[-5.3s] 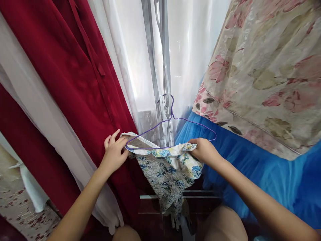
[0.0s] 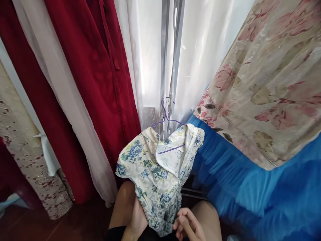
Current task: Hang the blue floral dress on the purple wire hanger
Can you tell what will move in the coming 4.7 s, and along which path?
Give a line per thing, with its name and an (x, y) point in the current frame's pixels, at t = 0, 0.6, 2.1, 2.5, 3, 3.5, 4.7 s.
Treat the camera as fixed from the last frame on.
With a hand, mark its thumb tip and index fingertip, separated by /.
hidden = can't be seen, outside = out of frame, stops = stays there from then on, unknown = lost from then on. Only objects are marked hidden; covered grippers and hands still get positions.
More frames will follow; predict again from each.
blue floral dress: (158, 177) (156, 180) (163, 161) (161, 163) (170, 165) (168, 161) (168, 165)
left hand: (138, 187)/(152, 177) (140, 185)/(141, 184) (164, 174)/(164, 177) (164, 181)/(166, 186) (162, 127)/(160, 129) (167, 137)/(166, 140) (160, 136)/(158, 134)
right hand: (181, 212)/(177, 216) (172, 183)/(173, 195) (168, 197)/(170, 198) (164, 190)/(169, 199) (173, 202)/(184, 211) (179, 182)/(175, 181) (164, 139)/(163, 146)

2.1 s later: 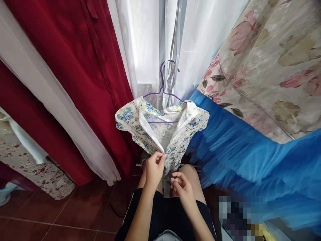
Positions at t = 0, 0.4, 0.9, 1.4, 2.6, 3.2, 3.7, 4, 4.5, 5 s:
blue floral dress: (163, 142) (162, 144) (175, 145) (172, 141) (174, 145) (167, 137) (169, 146) (170, 171) (184, 199) (211, 203)
left hand: (165, 155)/(165, 158) (167, 163)/(169, 168) (164, 98)/(161, 103) (171, 112)/(169, 116) (163, 110)/(160, 107) (127, 91)/(117, 89) (132, 146)/(128, 151) (154, 150)/(150, 152) (185, 162)/(178, 166) (186, 232)/(180, 215)
right hand: (171, 177)/(172, 177) (167, 171)/(172, 179) (178, 182)/(189, 190) (184, 163)/(179, 162) (167, 115)/(165, 125) (166, 132)/(170, 141) (172, 148)/(173, 158) (185, 164)/(185, 170) (177, 190)/(170, 178) (252, 207)/(215, 190)

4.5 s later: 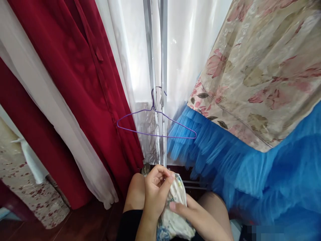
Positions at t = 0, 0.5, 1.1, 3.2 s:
blue floral dress: (175, 211) (202, 216) (190, 167) (167, 153)
left hand: (174, 173)/(169, 178) outside/(176, 235) (161, 195)/(151, 196) (140, 121)/(140, 120)
right hand: (169, 203)/(163, 191) (232, 214)/(204, 201) (198, 123)/(197, 118) (202, 124)/(193, 134)

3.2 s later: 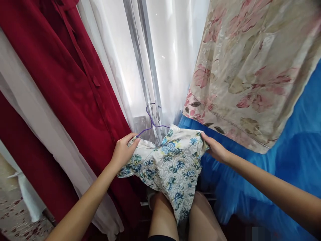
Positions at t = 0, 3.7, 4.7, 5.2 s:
blue floral dress: (171, 167) (165, 176) (167, 168) (169, 169)
purple wire hanger: (154, 131) (163, 134) (160, 125) (160, 125)
left hand: (140, 138)/(140, 137) (136, 190)/(150, 179) (168, 195)/(165, 191) (179, 199)/(180, 201)
right hand: (200, 133)/(194, 143) (186, 224)/(179, 231) (180, 195)/(184, 205) (178, 199)/(185, 211)

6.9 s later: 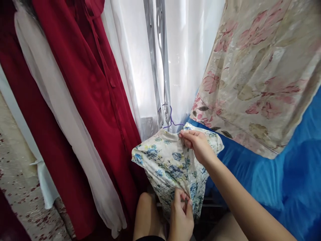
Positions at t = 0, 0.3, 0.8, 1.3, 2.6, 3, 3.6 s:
blue floral dress: (176, 167) (181, 171) (182, 170) (180, 159) (215, 225) (206, 210) (167, 171)
left hand: (190, 200)/(186, 201) (173, 166)/(172, 156) (175, 146)/(176, 148) (133, 154)/(135, 158) (209, 237)/(214, 231) (169, 228)/(161, 218) (135, 152)/(137, 151)
right hand: (181, 131)/(182, 139) (180, 145)/(181, 153) (178, 150)/(182, 157) (175, 167)/(178, 176) outside/(212, 230) (209, 173)/(212, 171) (182, 147)/(185, 153)

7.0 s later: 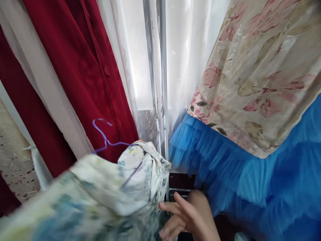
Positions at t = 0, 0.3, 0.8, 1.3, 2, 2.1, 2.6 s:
blue floral dress: hidden hidden hidden (151, 166) (158, 165) stops

